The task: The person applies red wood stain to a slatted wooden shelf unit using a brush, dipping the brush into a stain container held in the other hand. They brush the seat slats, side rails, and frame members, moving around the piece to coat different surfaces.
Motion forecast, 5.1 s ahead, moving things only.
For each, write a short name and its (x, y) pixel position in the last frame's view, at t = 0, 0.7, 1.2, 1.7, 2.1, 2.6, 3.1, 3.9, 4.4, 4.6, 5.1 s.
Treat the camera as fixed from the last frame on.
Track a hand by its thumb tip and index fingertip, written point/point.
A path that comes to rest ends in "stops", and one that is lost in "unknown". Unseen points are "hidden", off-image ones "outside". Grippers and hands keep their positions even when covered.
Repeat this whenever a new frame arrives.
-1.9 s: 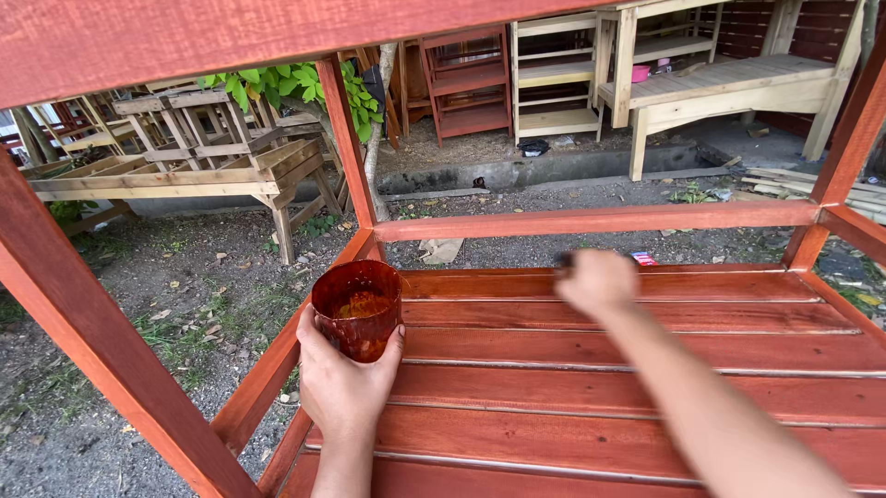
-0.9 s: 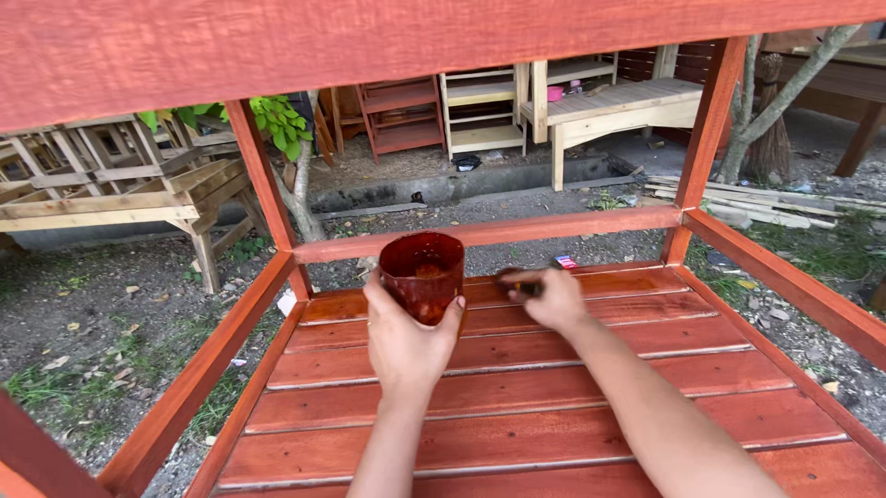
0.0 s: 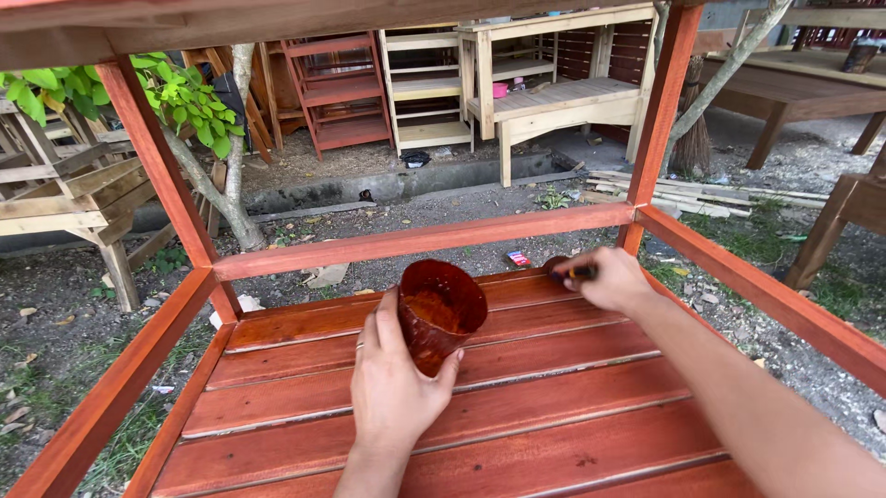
red-stained plastic cup: (439, 314) (437, 306) (382, 294) (416, 305) (431, 308) (423, 309) (413, 312) (419, 305) (263, 342) (212, 383) (216, 379)
paintbrush with orange and black handle: (570, 273) (615, 247) (472, 279) (645, 288) (633, 297) (596, 259) (602, 267) (603, 263) (373, 294) (285, 288) (286, 307)
left hand: (455, 351)/(388, 284) (453, 346)/(384, 283) (411, 324)/(323, 280) (442, 339)/(365, 285) (453, 343)/(380, 284) (445, 345)/(372, 288) (438, 347)/(362, 289) (443, 338)/(363, 289) (308, 366)/(203, 342) (262, 390)/(143, 375) (270, 393)/(128, 385)
right hand: (586, 282)/(576, 266) (607, 264)/(609, 252) (480, 291)/(470, 278) (639, 299)/(627, 278) (636, 311)/(619, 293) (603, 266)/(589, 254) (604, 274)/(592, 260) (600, 280)/(604, 266) (377, 297)/(370, 286) (270, 298)/(270, 280) (280, 326)/(266, 302)

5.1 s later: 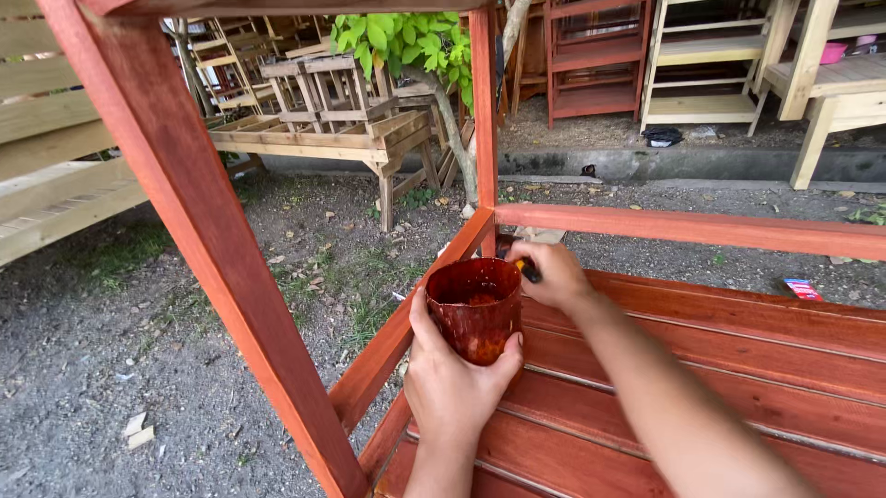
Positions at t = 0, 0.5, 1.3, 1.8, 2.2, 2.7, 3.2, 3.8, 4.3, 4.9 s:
red-stained plastic cup: (475, 308) (477, 310) (476, 312) (474, 306) (510, 306) (522, 310) (545, 273) (517, 281) stops
paintbrush with orange and black handle: (521, 263) (519, 260) (517, 250) (508, 258) (646, 195) (536, 329) (680, 190) (627, 189) (613, 180) (606, 205)
left hand: (513, 338)/(417, 288) (516, 340)/(420, 291) (514, 338)/(421, 287) (507, 337)/(419, 281) (536, 346)/(453, 270) (537, 353)/(495, 283) (577, 314)/(500, 254) (546, 321)/(469, 262) stops
right hand: (510, 279)/(505, 254) (513, 271)/(503, 253) (517, 258)/(509, 250) (522, 274)/(504, 272) (623, 232)/(602, 179) (541, 352)/(517, 336) (672, 183)/(668, 179) (610, 204)/(599, 185) (588, 201)/(576, 186) (605, 219)/(592, 201)

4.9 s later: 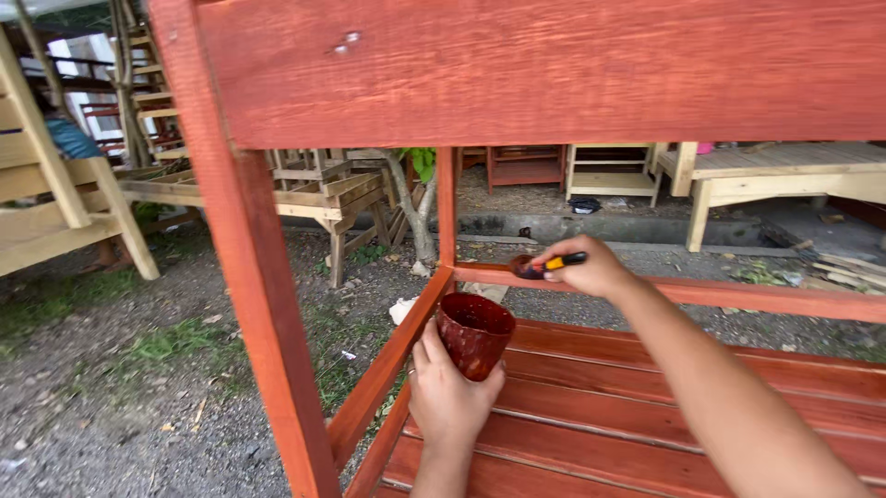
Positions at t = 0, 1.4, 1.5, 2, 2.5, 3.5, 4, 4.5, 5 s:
red-stained plastic cup: (475, 333) (622, 344) (628, 347) (618, 354) (601, 353) (557, 334) (533, 330) (544, 329) (545, 334)
paintbrush with orange and black handle: (545, 264) outside (826, 287) outside outside (766, 280) (608, 248) (668, 270) (772, 272)
left hand: (497, 367)/(430, 314) (632, 384)/(578, 307) (635, 386)/(581, 309) (630, 398)/(573, 314) (618, 394)/(555, 315) (579, 377)/(512, 311) (556, 366)/(486, 308) (568, 368)/(499, 308) (569, 373)/(501, 312)
right hand: (545, 276)/(533, 261) (845, 272)/(873, 275) (798, 271)/(823, 272) outside outside (748, 265)/(739, 266) (590, 244)/(592, 246) (652, 262)/(647, 265) (747, 258)/(764, 263)

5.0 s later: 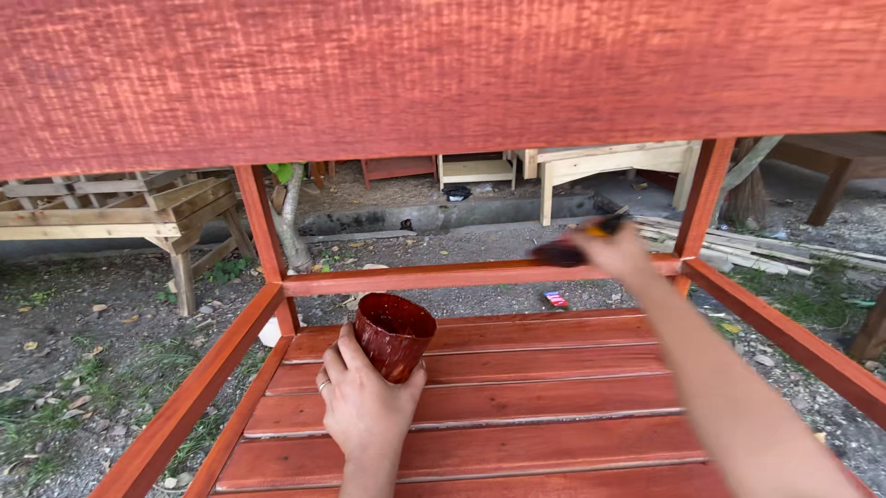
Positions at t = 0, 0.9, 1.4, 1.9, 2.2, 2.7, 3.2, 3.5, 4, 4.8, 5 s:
red-stained plastic cup: (393, 335) (487, 354) (543, 354) (609, 290) (575, 281) (582, 272) (566, 273) (553, 282) (528, 320) (583, 269) (583, 246)
paintbrush with orange and black handle: (580, 242) (613, 338) (587, 348) (638, 262) (662, 220) (696, 163) (680, 225) (687, 172) (701, 180) (687, 241) (667, 221)
left hand: (421, 368)/(346, 321) (500, 402)/(452, 326) (550, 398)/(515, 306) (626, 338)/(560, 277) (598, 327)/(531, 267) (602, 322)/(534, 267) (592, 320)/(525, 273) (577, 332)/(511, 282) (555, 366)/(484, 308) (611, 311)/(541, 269) (614, 286)/(539, 239)
right hand: (561, 233)/(574, 235) (593, 333)/(575, 323) (577, 357)/(561, 347) (711, 195)/(703, 187) (692, 191)/(686, 176) (687, 190)/(686, 181) (683, 244)/(685, 237) (658, 182)/(664, 173) (680, 191)/(684, 181) (697, 270)/(697, 262) (676, 234)/(664, 227)

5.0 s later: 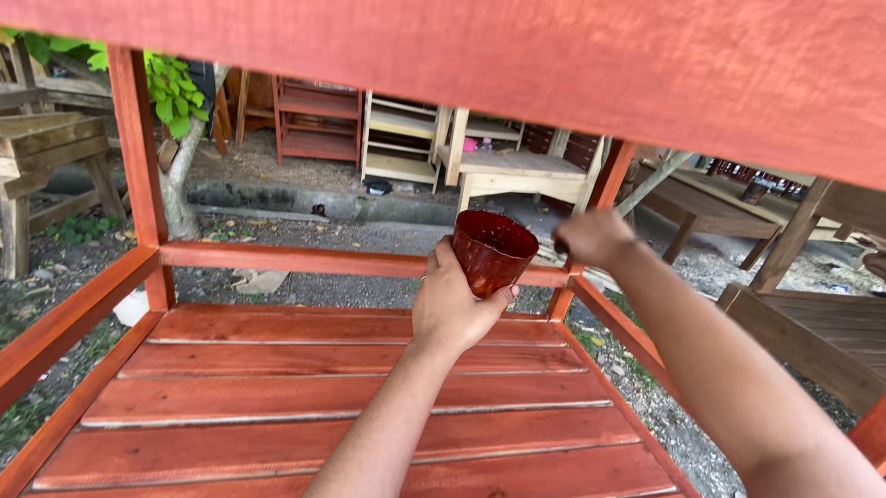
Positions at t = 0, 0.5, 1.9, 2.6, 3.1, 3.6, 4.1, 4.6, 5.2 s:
red-stained plastic cup: (493, 252) (462, 266) (229, 312) (204, 308) (210, 314) (208, 319) (199, 320) (206, 318) (207, 316)
paintbrush with orange and black handle: (563, 241) (556, 265) (317, 254) (242, 186) (234, 183) (238, 210) (237, 217) (249, 229) (252, 221)
left hand: (514, 291)/(454, 240) (484, 306)/(422, 247) (266, 346)/(172, 295) (237, 340)/(125, 291) (242, 342)/(122, 293) (238, 345)/(124, 299) (232, 348)/(128, 303) (236, 347)/(134, 308) (239, 344)/(140, 303)
right hand: (569, 253)/(561, 245) (550, 283)/(553, 274) (307, 247)/(307, 236) (220, 152)/(224, 150) (207, 164)/(208, 157) (219, 199)/(220, 189) (227, 197)/(228, 193) (231, 198)/(243, 193) (244, 193)/(252, 188)

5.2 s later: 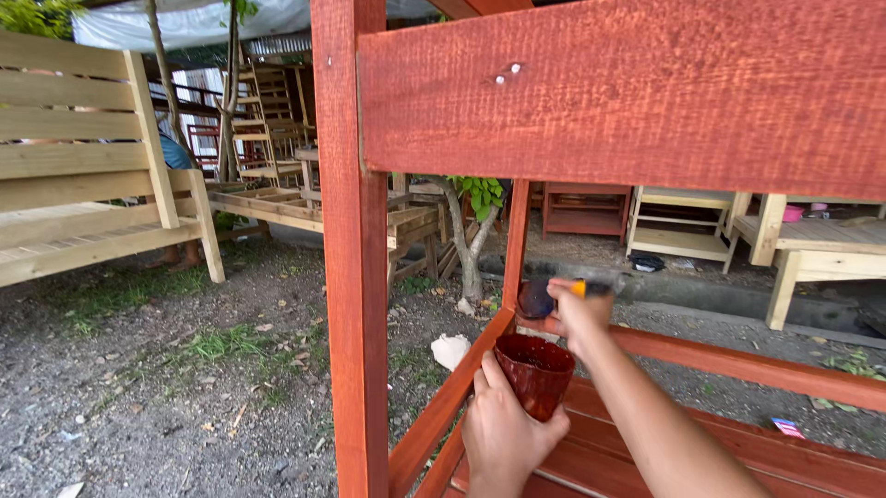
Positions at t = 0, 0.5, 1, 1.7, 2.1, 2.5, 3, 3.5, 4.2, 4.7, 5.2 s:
red-stained plastic cup: (533, 375) (529, 375) (522, 376) (510, 374) (560, 391) (753, 490) (812, 480) (702, 432) (709, 435) (703, 439) (682, 430)
paintbrush with orange and black handle: (561, 293) (576, 370) (668, 399) (664, 385) outside outside outside outside outside outside outside
left hand: (557, 409)/(489, 352) (554, 410)/(493, 376) (547, 414)/(488, 376) (536, 409)/(477, 374) (575, 445)/(519, 370) outside/(703, 430) outside/(744, 434) (745, 494)/(658, 401) outside/(656, 394) outside/(648, 389) (717, 489)/(634, 390)
right hand: (558, 269)/(564, 265) (588, 382)/(572, 375) (685, 415)/(651, 402) (682, 402)/(653, 395) outside outside/(885, 484) outside (880, 419)/outside outside outside outside

